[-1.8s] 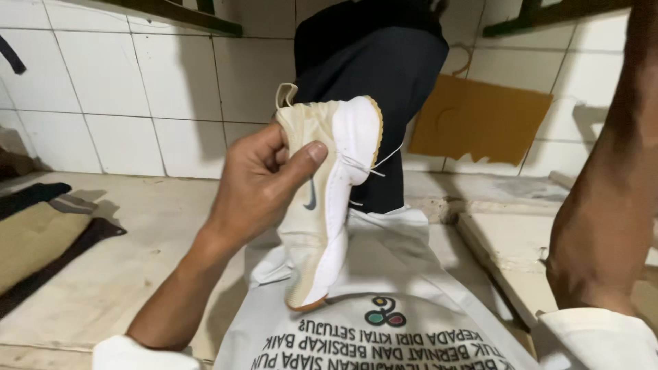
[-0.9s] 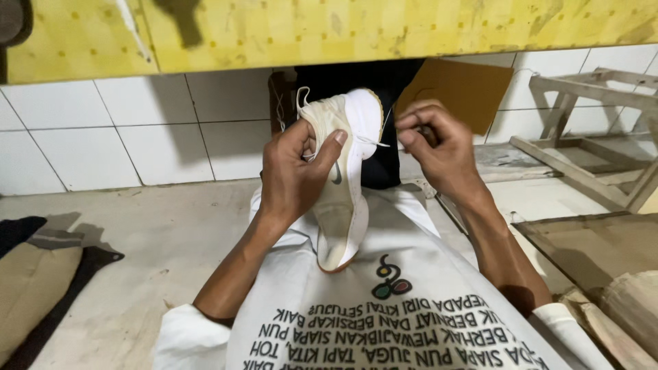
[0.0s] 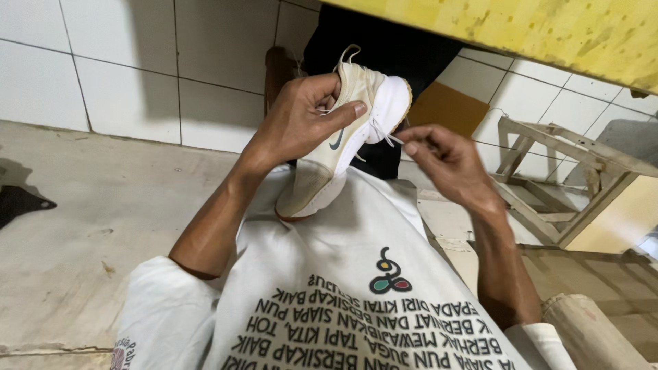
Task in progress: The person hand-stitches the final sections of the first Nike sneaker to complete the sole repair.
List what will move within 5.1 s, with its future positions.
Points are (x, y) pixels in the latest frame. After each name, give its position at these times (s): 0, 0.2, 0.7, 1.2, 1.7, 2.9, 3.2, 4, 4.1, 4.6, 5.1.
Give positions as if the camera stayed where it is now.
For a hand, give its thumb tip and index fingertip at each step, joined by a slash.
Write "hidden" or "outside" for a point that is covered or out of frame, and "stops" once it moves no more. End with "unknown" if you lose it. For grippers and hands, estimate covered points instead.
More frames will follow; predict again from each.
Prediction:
beige Nike sneaker with white sole: (344, 139) (345, 138) (336, 132) (336, 128) (339, 146) outside outside outside outside outside outside
wooden-handled stitching awl: (416, 146) (429, 132) hidden hidden hidden hidden hidden hidden hidden hidden hidden
left hand: (360, 105)/(341, 117) (362, 105)/(337, 116) (340, 69)/(332, 97) (309, 46)/(307, 63) (308, 43)/(299, 53) outside outside outside outside outside outside
right hand: (405, 150)/(401, 137) (422, 138)/(426, 133) (399, 88)/(407, 96) (401, 88)/(408, 94) (404, 100)/(408, 104) outside outside outside outside outside outside

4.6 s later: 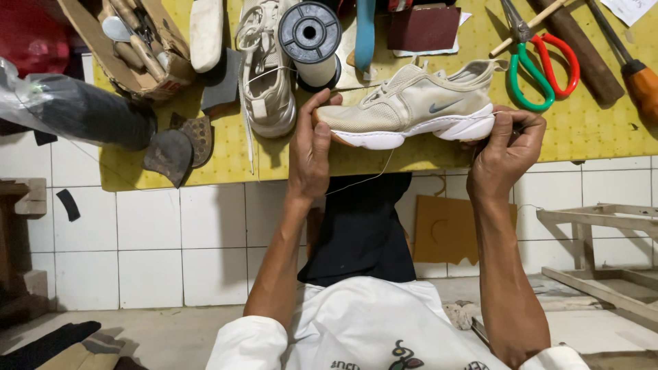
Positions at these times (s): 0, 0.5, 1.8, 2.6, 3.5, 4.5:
beige Nike sneaker with white sole: (409, 107) (411, 109) (406, 123) (402, 128) (396, 207) (357, 279)
left hand: (323, 124)/(327, 92) (325, 125)/(328, 93) (305, 117)/(315, 95) (314, 121)/(319, 93) (308, 233)/(310, 209) (365, 279)/(366, 259)
right hand: (507, 113)/(508, 121) (506, 110)/(511, 117) (511, 149)/(514, 155) (500, 151)/(502, 155) (494, 203)/(502, 209) (391, 240)/(398, 242)

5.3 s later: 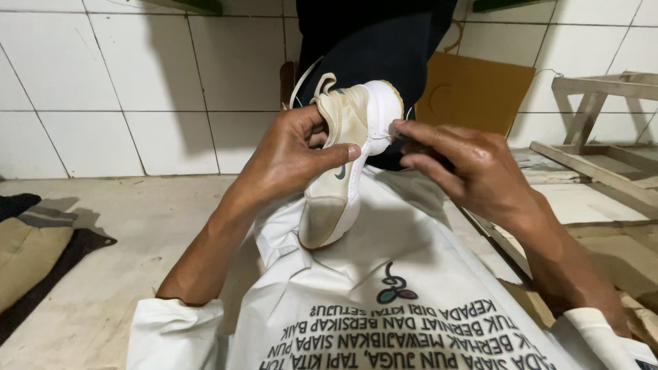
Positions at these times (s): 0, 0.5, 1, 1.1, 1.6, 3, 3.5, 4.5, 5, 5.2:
beige Nike sneaker with white sole: (344, 159) (344, 160) (347, 159) (347, 158) (348, 156) (332, 155) (338, 152) (352, 149) (339, 138) (316, 117)
wooden-handled stitching awl: (416, 147) (414, 155) (420, 159) (418, 158) (402, 145) (393, 134) (396, 134) (397, 134) (392, 143) (398, 164)
left hand: (361, 152)/(362, 128) (362, 154)/(365, 127) (362, 156)/(361, 142) (363, 154)/(357, 146) (360, 152)/(353, 154) (263, 147)/(249, 140) (319, 134)/(323, 126) (350, 140)/(342, 155) (344, 156)/(314, 161) (310, 154)/(294, 162)
right hand: (407, 165)/(397, 127) (395, 164)/(388, 136) (400, 167)/(394, 142) (400, 164)/(395, 143) (410, 145)/(420, 160) (372, 138)/(388, 132) (373, 135)/(389, 130) (385, 133)/(396, 121) (369, 139)/(382, 94) (365, 154)/(372, 112)

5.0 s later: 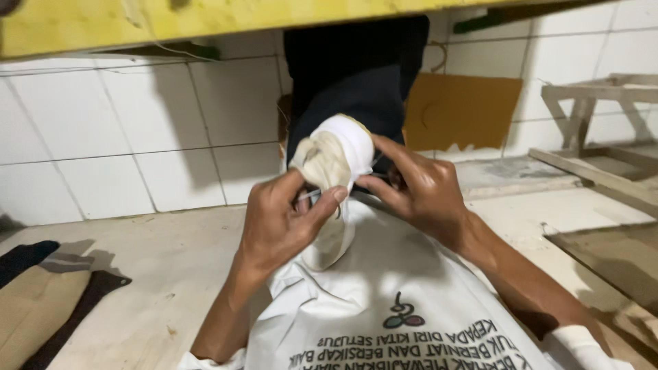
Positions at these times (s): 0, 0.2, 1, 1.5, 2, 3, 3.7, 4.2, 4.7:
beige Nike sneaker with white sole: (332, 180) (308, 167) (311, 165) (321, 168) (320, 168) (312, 96) (315, 81) (315, 74) (324, 73)
wooden-handled stitching awl: (382, 177) (388, 198) hidden hidden hidden hidden outside stops
left hand: (337, 197)/(310, 204) (305, 201)/(292, 209) (309, 180)/(294, 179) (317, 184)/(297, 193) (316, 182)/(296, 191) (329, 128)/(312, 135) (342, 110)/(320, 99) (346, 110)/(322, 100) (349, 108)/(326, 98)
right hand: (360, 177)/(367, 137) (356, 193)/(358, 159) (363, 163)/(363, 170) (366, 167)/(372, 173) (366, 167)/(370, 173) outside unknown

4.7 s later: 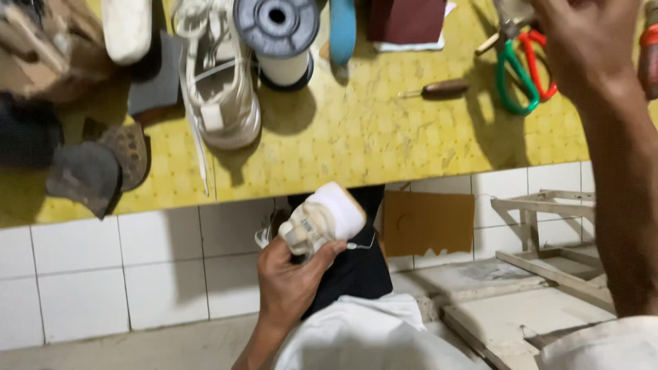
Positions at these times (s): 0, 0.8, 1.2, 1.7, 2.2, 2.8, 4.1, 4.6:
small white glue bottle: hidden (412, 213) (397, 212) (395, 213) (393, 199) stops

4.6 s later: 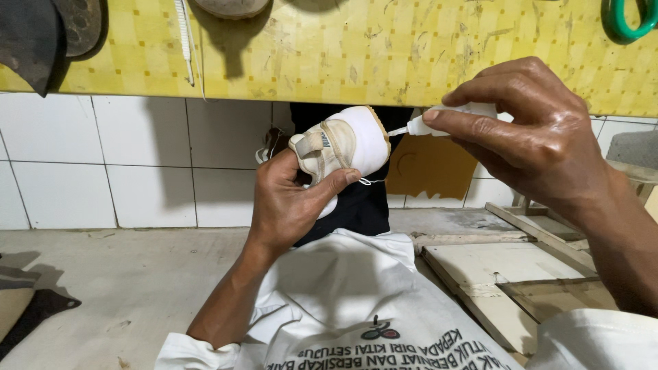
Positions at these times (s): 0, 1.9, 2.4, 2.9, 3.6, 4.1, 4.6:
small white glue bottle: (447, 119) hidden hidden hidden outside stops
left hand: (354, 173)/(340, 148) (353, 170)/(336, 161) (354, 167)/(336, 163) (355, 167)/(338, 160) (356, 167)/(335, 168) (357, 167)/(328, 174) (354, 168)/(337, 160)

